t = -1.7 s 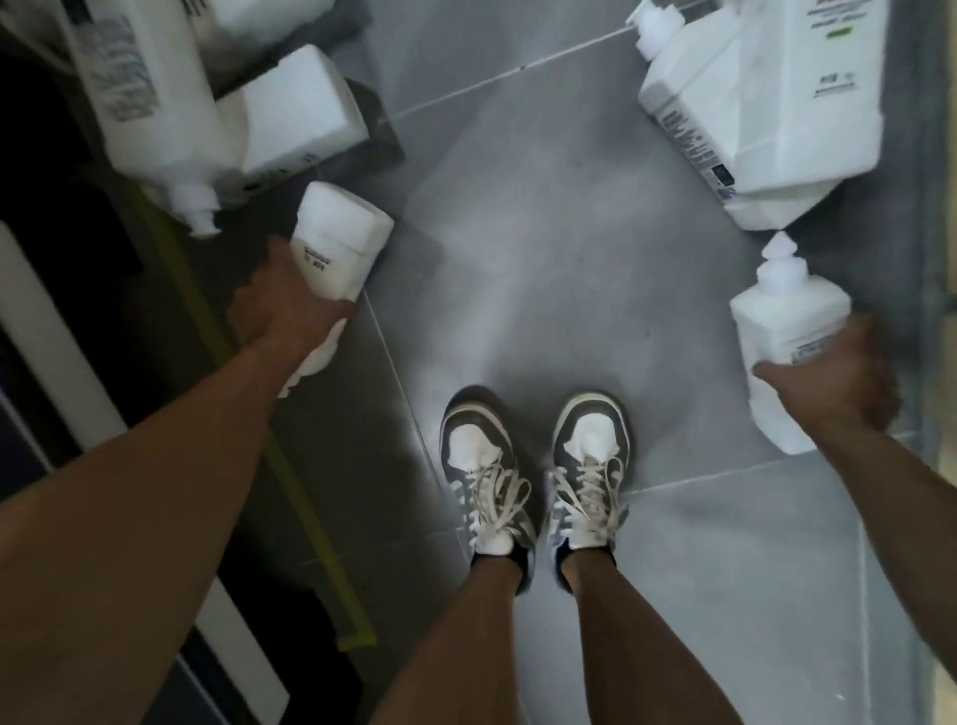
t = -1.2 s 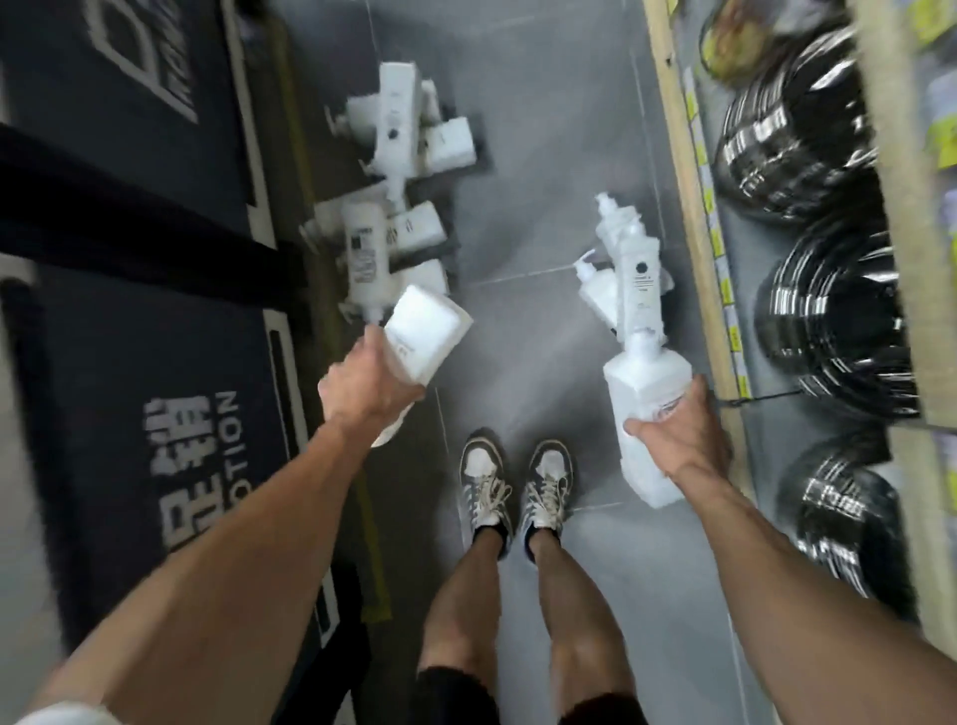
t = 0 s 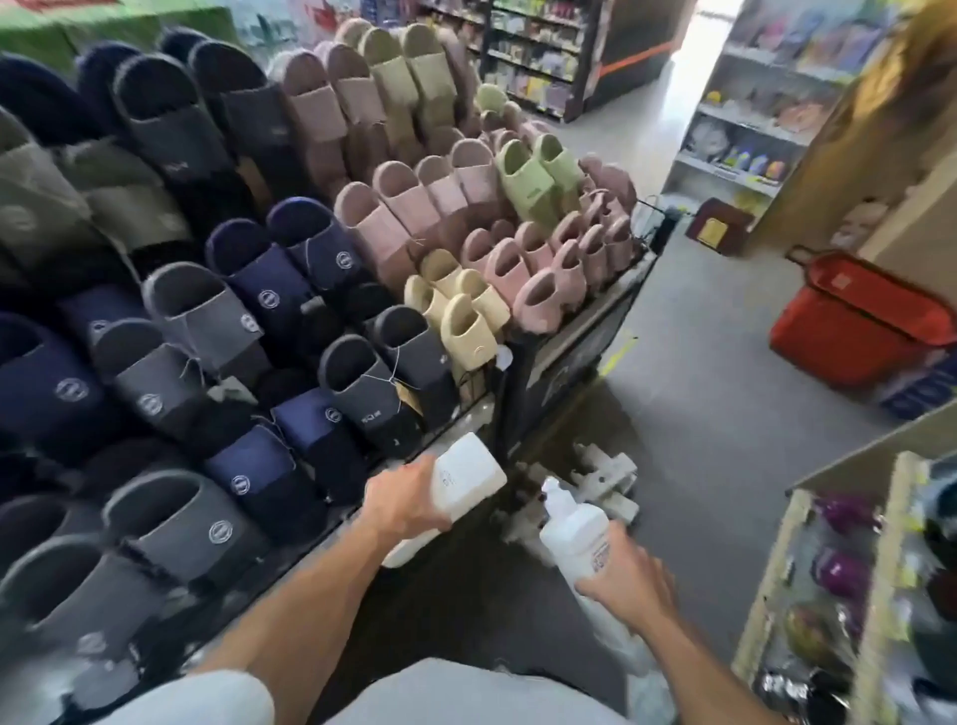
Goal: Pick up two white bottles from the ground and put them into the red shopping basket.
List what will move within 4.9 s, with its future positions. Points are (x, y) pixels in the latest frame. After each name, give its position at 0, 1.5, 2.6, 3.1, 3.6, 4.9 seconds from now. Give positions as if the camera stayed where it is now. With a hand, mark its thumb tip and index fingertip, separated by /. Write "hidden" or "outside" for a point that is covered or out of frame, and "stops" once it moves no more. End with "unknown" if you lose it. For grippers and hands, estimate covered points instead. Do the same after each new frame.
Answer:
white pump bottle: (446, 493) outside hidden hidden hidden hidden
white pump bottle: (586, 561) outside outside hidden hidden hidden
left hand: (448, 521)/(428, 472) outside unknown
right hand: (576, 578)/(607, 537) outside unknown

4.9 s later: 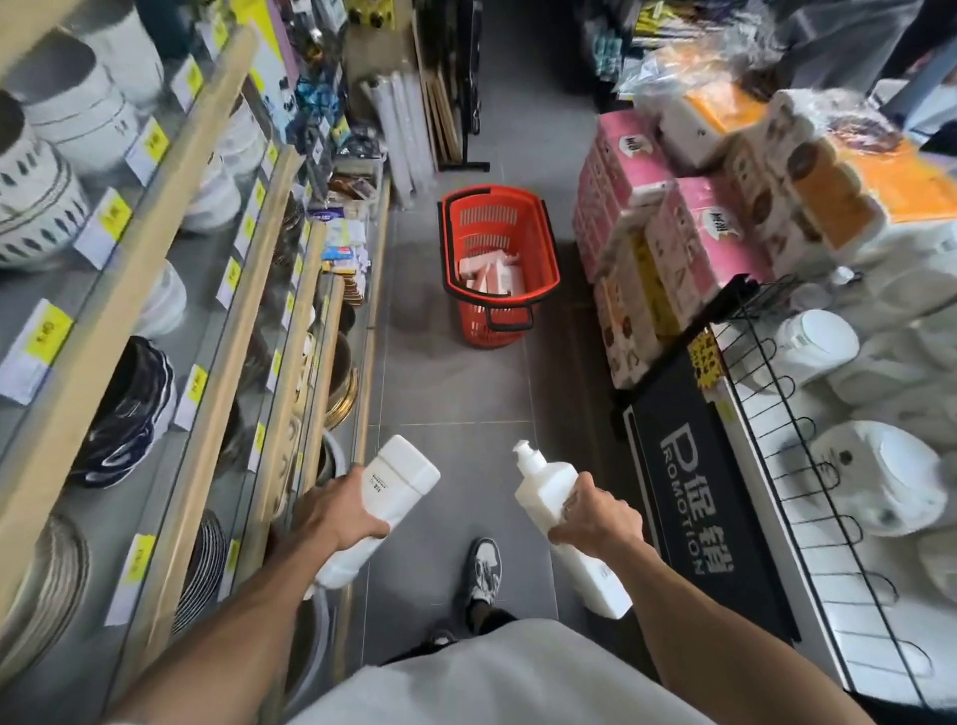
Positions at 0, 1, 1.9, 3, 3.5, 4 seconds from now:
white pump bottle: (377, 508) (383, 369) (412, 247) (455, 184) (479, 208) (476, 256)
white pump bottle: (571, 532) (553, 371) (534, 290) (513, 237) (523, 246) (515, 278)
left hand: (388, 530)/(364, 484) (394, 367)/(375, 337) (422, 235)/(410, 216) (453, 169)/(465, 159) (478, 192)/(498, 192) (485, 242)/(492, 249)
right hand: (544, 537)/(575, 494) (526, 351)/(555, 329) (515, 254)/(541, 246) (500, 194)/(525, 196) (515, 209)/(537, 212) (509, 249)/(532, 249)

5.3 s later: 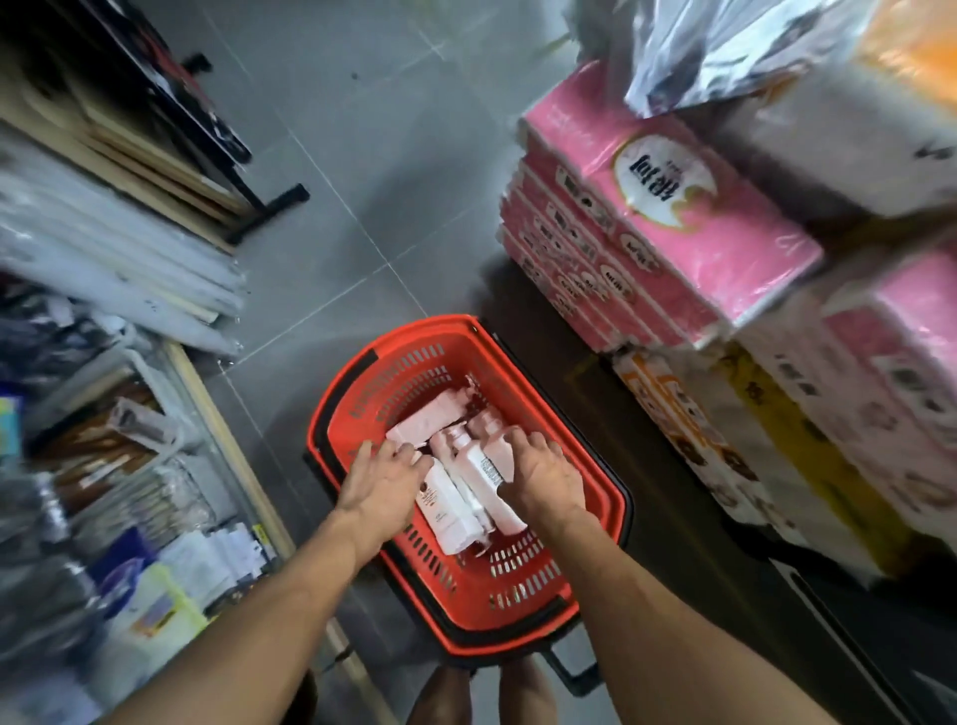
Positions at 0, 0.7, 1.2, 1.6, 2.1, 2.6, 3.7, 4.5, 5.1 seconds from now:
left hand: (410, 493)/(427, 451) (516, 713)/(563, 618) outside outside unknown
right hand: (500, 487)/(511, 436) outside outside unknown

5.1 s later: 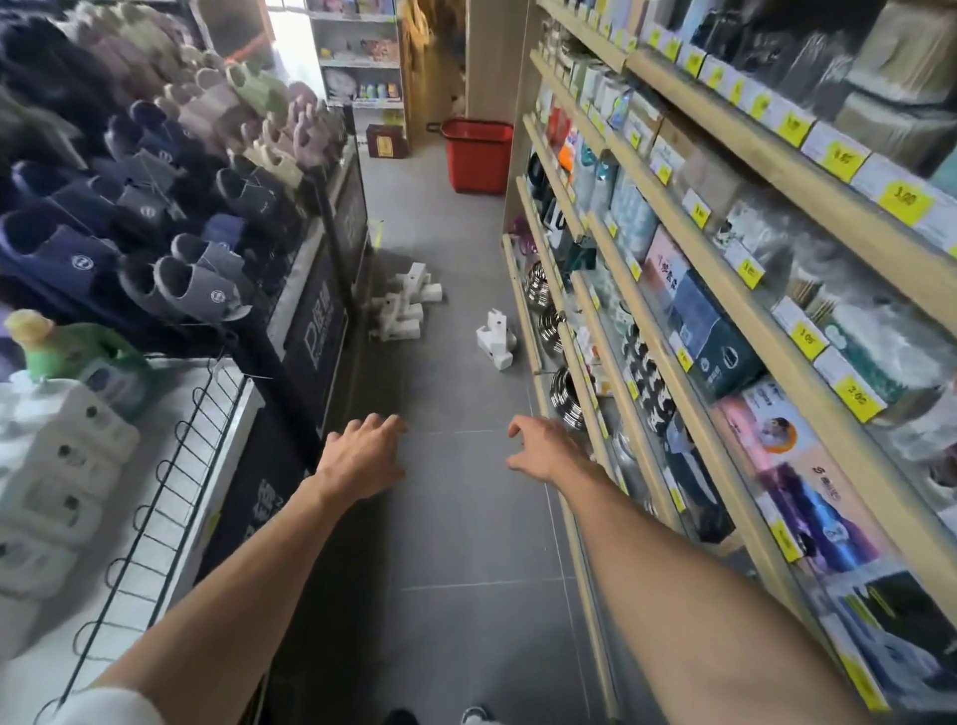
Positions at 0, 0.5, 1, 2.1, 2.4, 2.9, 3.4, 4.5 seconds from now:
left hand: (402, 466)/(404, 423) (404, 393)/(404, 371) (401, 325)/(399, 299) (380, 234)/(381, 216) (386, 221)/(387, 207) (401, 200)/(400, 187) (396, 187)/(393, 179) (382, 158)/(380, 154)
right hand: (510, 459)/(508, 432) (486, 393)/(487, 372) (483, 327)/(484, 312) (460, 220)/(462, 211) (460, 207)/(466, 201) (464, 184)/(469, 181) (458, 173)/(457, 169) (427, 150)/(425, 149)

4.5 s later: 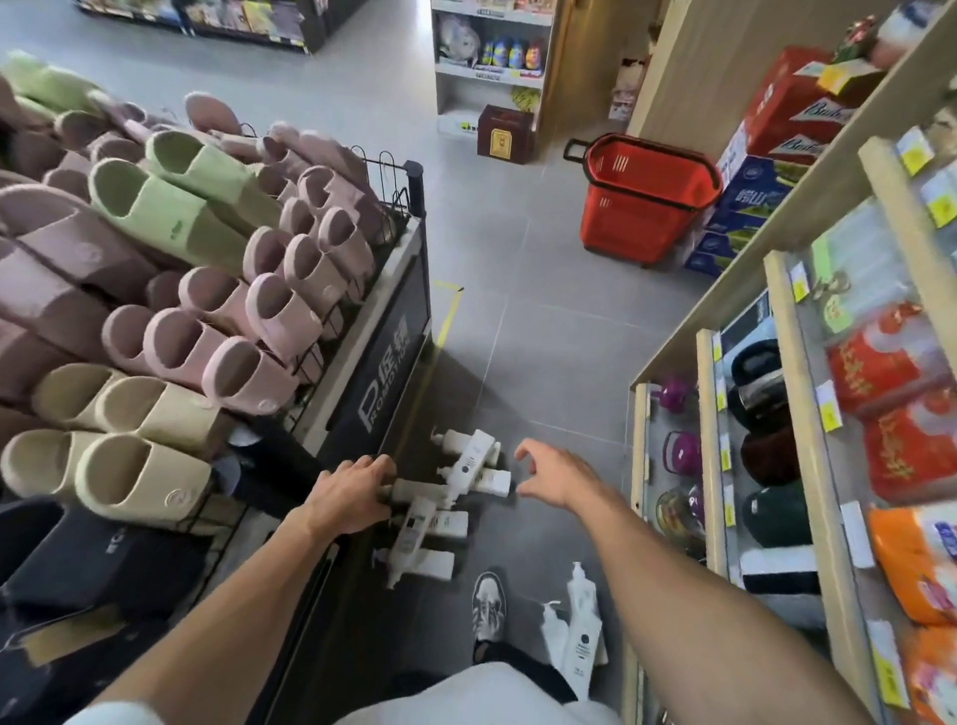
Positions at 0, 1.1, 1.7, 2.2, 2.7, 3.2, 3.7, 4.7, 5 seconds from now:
white pump bottle with barcode label: (411, 535) (411, 535) (412, 529) (412, 538) (387, 503) (326, 560) outside outside outside
large white pump bottle with round logo: (470, 465) (470, 465) (470, 463) (479, 476) (471, 477) (449, 497) (416, 561) outside outside
left hand: (391, 506)/(395, 471) (400, 510)/(392, 497) (427, 534)/(403, 509) (422, 541)/(398, 522) (402, 513)/(377, 485) (351, 577)/(312, 537) outside outside outside
right hand: (517, 489)/(517, 459) (486, 483)/(485, 458) (476, 465)/(457, 453) (486, 483)/(475, 465) (465, 488)/(481, 460) (449, 517)/(453, 473) (418, 588)/(397, 539) outside outside

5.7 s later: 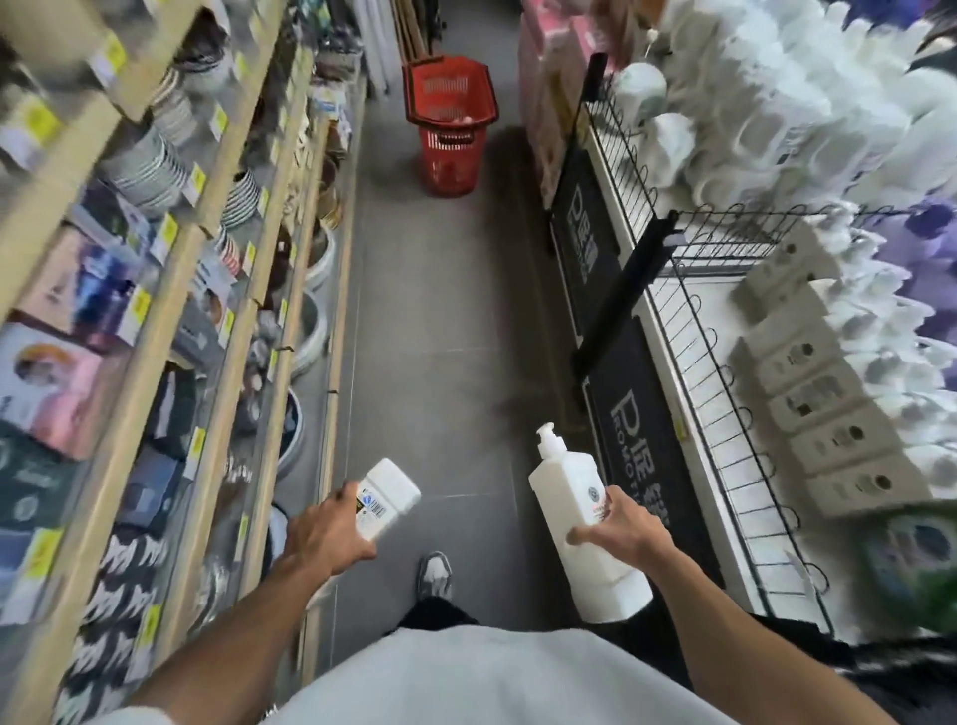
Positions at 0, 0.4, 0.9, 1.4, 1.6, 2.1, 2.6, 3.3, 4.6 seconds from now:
white pump bottle with barcode label: (359, 520) (328, 410) (333, 354) (330, 306) (328, 281) (325, 218) (332, 173) (324, 122) (349, 48)
large white pump bottle with round logo: (588, 531) (543, 427) (530, 342) (517, 287) (509, 270) (491, 217) (486, 177) (474, 128) (471, 61)
left hand: (378, 550)/(351, 487) (346, 435)/(319, 383) (352, 370)/(321, 328) (347, 316)/(317, 281) (344, 290)/(318, 259) (340, 228)/(317, 200) (347, 181)/(324, 153) (337, 129)/(317, 108) (359, 52)/(343, 38)
right hand: (564, 538)/(598, 512) (519, 431)/(555, 414) (511, 346)/(540, 333) (500, 289)/(527, 278) (490, 271)/(518, 263) (472, 217)/(504, 212) (470, 176)/(496, 173) (458, 127)/(484, 124) (455, 57)/(480, 62)

